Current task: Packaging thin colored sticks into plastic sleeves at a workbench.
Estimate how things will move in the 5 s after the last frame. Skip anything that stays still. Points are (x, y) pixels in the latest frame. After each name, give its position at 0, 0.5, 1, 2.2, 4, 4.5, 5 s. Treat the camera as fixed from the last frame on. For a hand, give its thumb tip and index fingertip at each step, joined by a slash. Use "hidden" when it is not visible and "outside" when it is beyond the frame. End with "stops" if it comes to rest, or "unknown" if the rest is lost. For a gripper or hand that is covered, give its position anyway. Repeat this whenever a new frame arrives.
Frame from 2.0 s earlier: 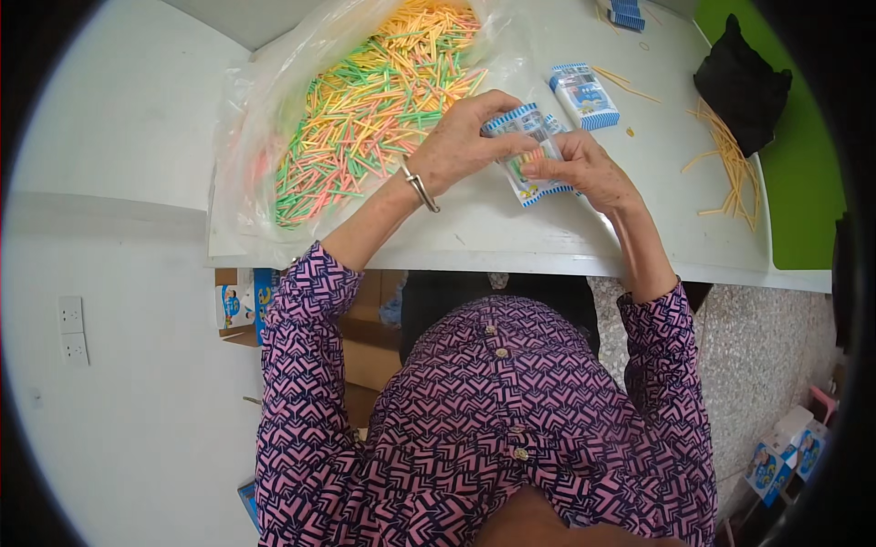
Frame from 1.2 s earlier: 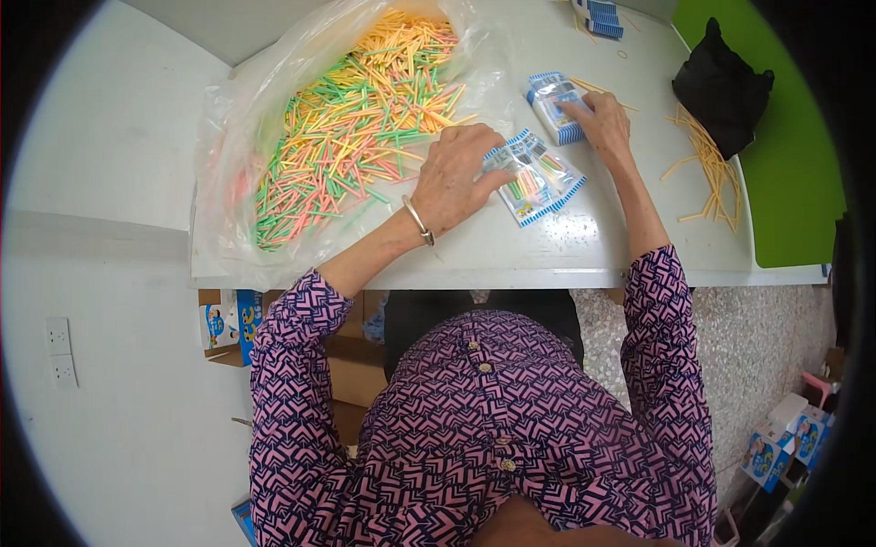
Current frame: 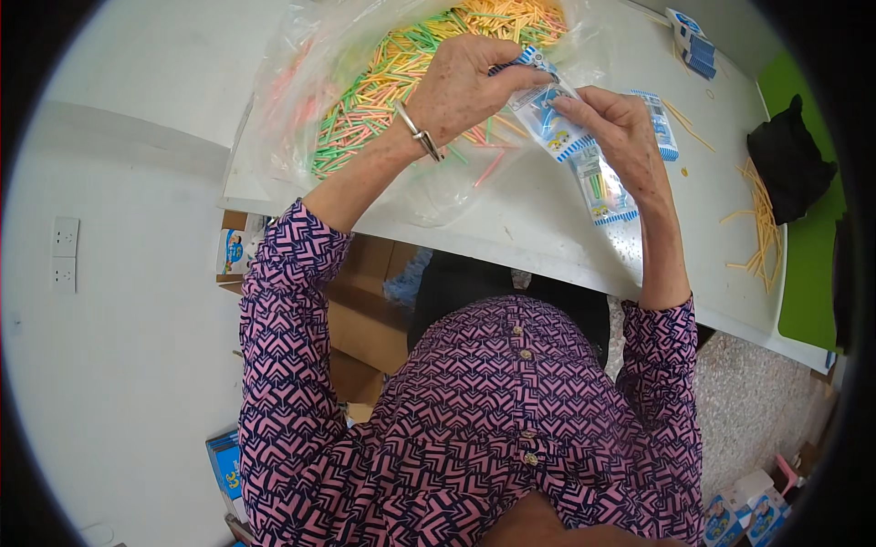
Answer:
clear plastic sleeve with blue striped ends: (547, 109) (622, 121) (610, 121) (763, 134) (446, 241) (485, 126) (486, 61)
small bunch of colored sticks: hidden hidden hidden hidden hidden (398, 39) (435, 75)
left hand: (540, 84)/(530, 78) (476, 105)/(492, 94) (480, 125)/(489, 114) (438, 97)/(440, 75) (430, 71)/(433, 57) (415, 46)/(417, 47) (452, 57)/(458, 58)
right hand: (562, 108)/(556, 111) (638, 126)/(636, 145) (628, 130)/(621, 142) (768, 152)/(759, 142) (458, 237)/(456, 226) (486, 144)/(474, 144) (483, 66)/(469, 60)

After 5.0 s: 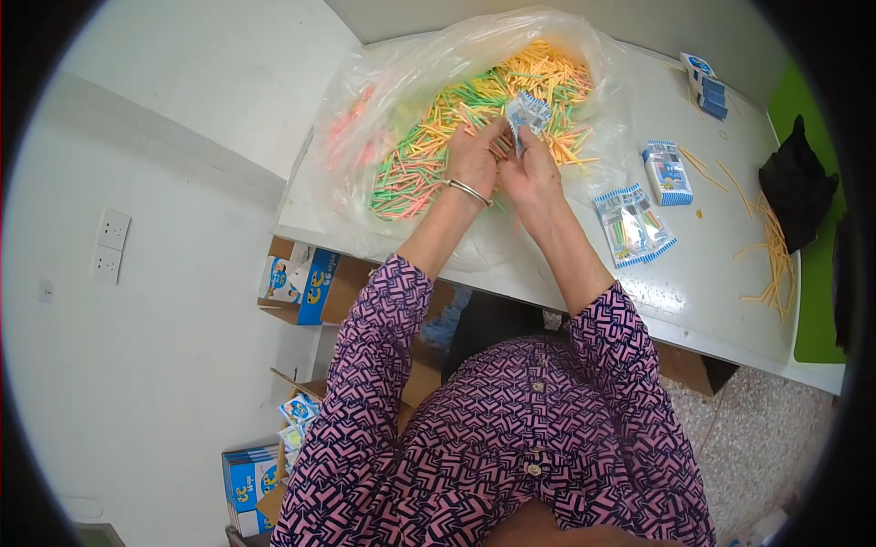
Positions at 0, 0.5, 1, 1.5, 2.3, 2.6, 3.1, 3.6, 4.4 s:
clear plastic sleeve with blue striped ends: (526, 120) (515, 118) (513, 170) (520, 169) (519, 169) (524, 182) (567, 193) (605, 204) (604, 218)
small bunch of colored sticks: (482, 133) (487, 134) (456, 100) (484, 125) (516, 168) (521, 186) (566, 197) (606, 209) (604, 222)
left hand: (496, 117)/(501, 118) (475, 106)/(489, 114) (440, 73)/(464, 84) (487, 99)/(517, 117) (508, 131)/(517, 124) (523, 146)/(531, 131) (565, 167)/(566, 149) (610, 185)/(603, 156) (591, 173)/(588, 175)
right hand: (523, 124)/(510, 118) (521, 120)/(513, 116) (526, 172)/(522, 179) (531, 170)/(524, 175) (527, 162)/(515, 165) (522, 173)/(512, 175) (564, 201)/(561, 203) (600, 220)/(596, 217) (598, 237)/(605, 237)

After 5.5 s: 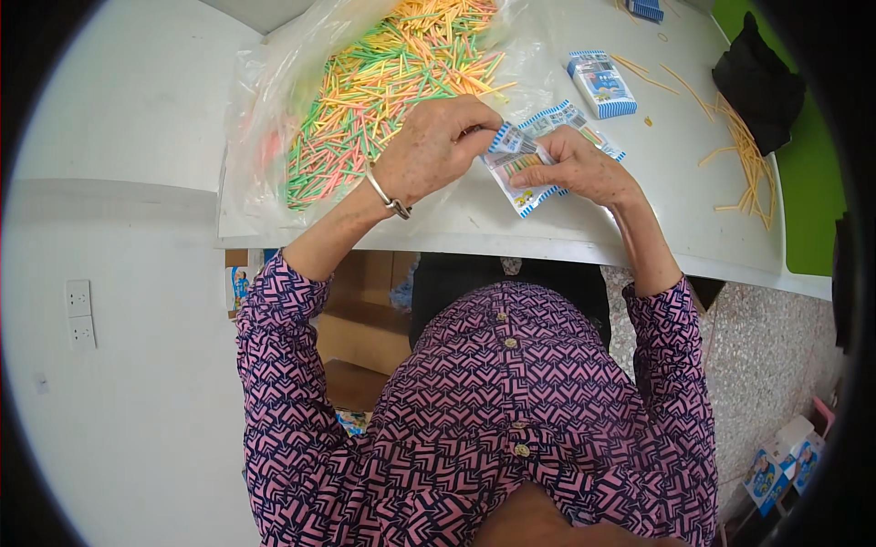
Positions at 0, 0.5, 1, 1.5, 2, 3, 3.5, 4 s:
clear plastic sleeve with blue striped ends: (521, 170) (523, 170) (535, 149) (557, 149) (541, 150) (552, 146) stops
clear plastic sleeve with blue striped ends: (601, 82) (601, 82) (601, 82) (601, 82) (586, 67) (493, 128) (444, 161) (406, 190)
small bunch of colored sticks: (523, 170) (524, 168) (538, 155) (561, 156) (553, 155) (562, 152) stops
left hand: (488, 136)/(491, 132) (491, 136)/(489, 140) (494, 117)/(487, 102) (541, 140)/(535, 116) (530, 158)/(521, 109) (480, 99)/(478, 94) (433, 135)/(433, 128) (363, 76)/(359, 73)
right hand: (515, 182)/(529, 186) (517, 186)/(526, 185) (528, 174)/(529, 165) (552, 169)/(548, 158) (593, 65)/(619, 82) (506, 112)/(510, 106) (462, 141)/(469, 146) (426, 173)/(428, 164)

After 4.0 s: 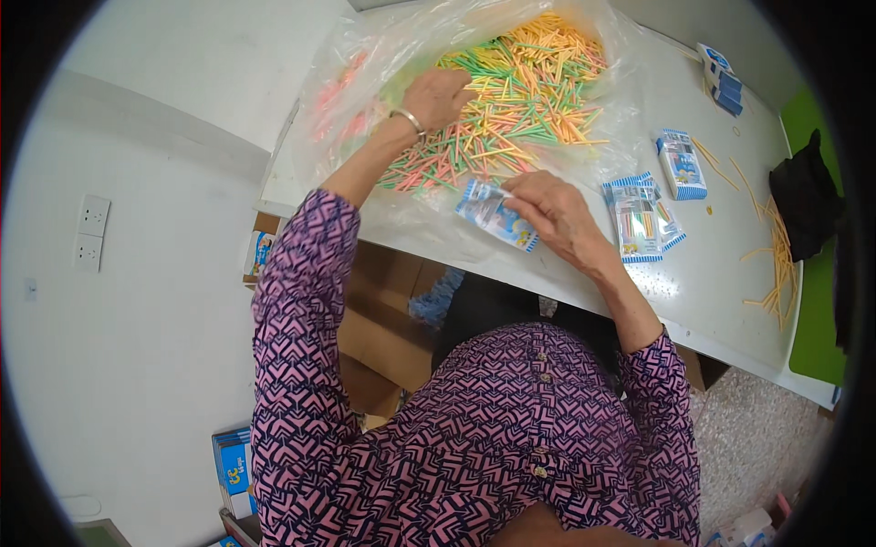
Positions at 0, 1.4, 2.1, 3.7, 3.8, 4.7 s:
clear plastic sleeve with blue striped ends: (498, 215) (503, 214) (519, 86) (525, 146) (525, 147) (535, 141)
small bunch of colored sticks: hidden (477, 61) (464, 77) (478, 69) (481, 69) (497, 81)
left hand: (473, 91)/(467, 87) (476, 83)/(468, 78) (495, 77)/(494, 75) (498, 58)/(512, 75) (502, 60)/(515, 78) (511, 82)/(533, 94)
right hand: (515, 205)/(518, 196) (514, 206)/(518, 208) (524, 90)/(511, 85) (545, 138)/(532, 145) (545, 139)/(532, 146) (551, 136)/(535, 136)

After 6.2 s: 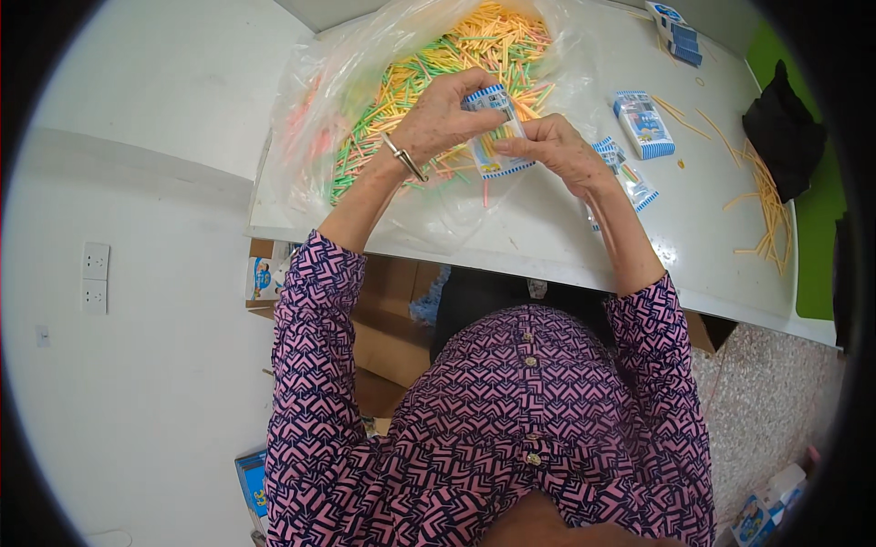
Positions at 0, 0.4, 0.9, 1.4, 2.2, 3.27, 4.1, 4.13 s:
clear plastic sleeve with blue striped ends: (498, 133) (540, 139) (587, 192) (592, 180) stops
clear plastic sleeve with blue striped ends: (642, 123) (642, 123) (632, 113) (605, 96) (503, 178) (446, 221) (473, 84) (472, 84)
small bunch of colored sticks: (497, 138) (538, 150) (578, 197) (585, 191) stops
left hand: (507, 118)/(502, 102) (554, 124)/(547, 104) (580, 161)/(575, 114) (571, 94)/(545, 60) (484, 155)/(485, 144) (388, 115)/(383, 108) (450, 90)/(442, 89) (449, 91)/(442, 90)
right hand: (499, 148)/(503, 155) (538, 154)/(538, 160) (635, 115)/(660, 113) (631, 102)/(638, 92) (513, 171)/(519, 173) (461, 209)/(469, 215) (476, 88)/(462, 85) (473, 88)/(460, 84)

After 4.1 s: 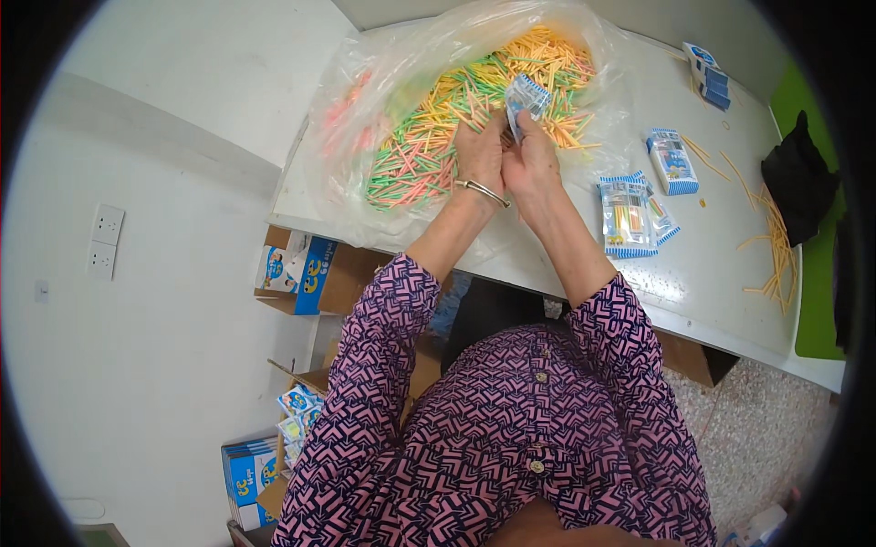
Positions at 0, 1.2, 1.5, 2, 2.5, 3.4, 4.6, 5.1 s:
clear plastic sleeve with blue striped ends: (524, 107) (536, 160) (539, 160) (535, 146) (544, 156) (600, 174) (634, 222) (634, 222)
clear plastic sleeve with blue striped ends: (671, 160) (671, 160) (671, 160) (671, 160) (671, 160) (671, 160) (676, 154) (589, 140)
small bunch of colored sticks: (474, 109) (488, 86) (494, 98) (533, 148) (541, 159) (599, 179) (633, 227) (633, 227)
left hand: (503, 110)/(496, 109) (501, 75)/(534, 94) (516, 103)/(541, 116) (524, 128)/(515, 94) (535, 136)/(541, 112) (591, 159)/(589, 129) (627, 155)/(611, 124) (580, 118)/(581, 116)
right hand: (524, 110)/(510, 105) (546, 159)/(534, 166) (547, 159)/(536, 166) (546, 146)/(533, 149) (552, 147)/(538, 141) (591, 186)/(584, 189) (687, 160)/(691, 155) (597, 138)/(594, 144)

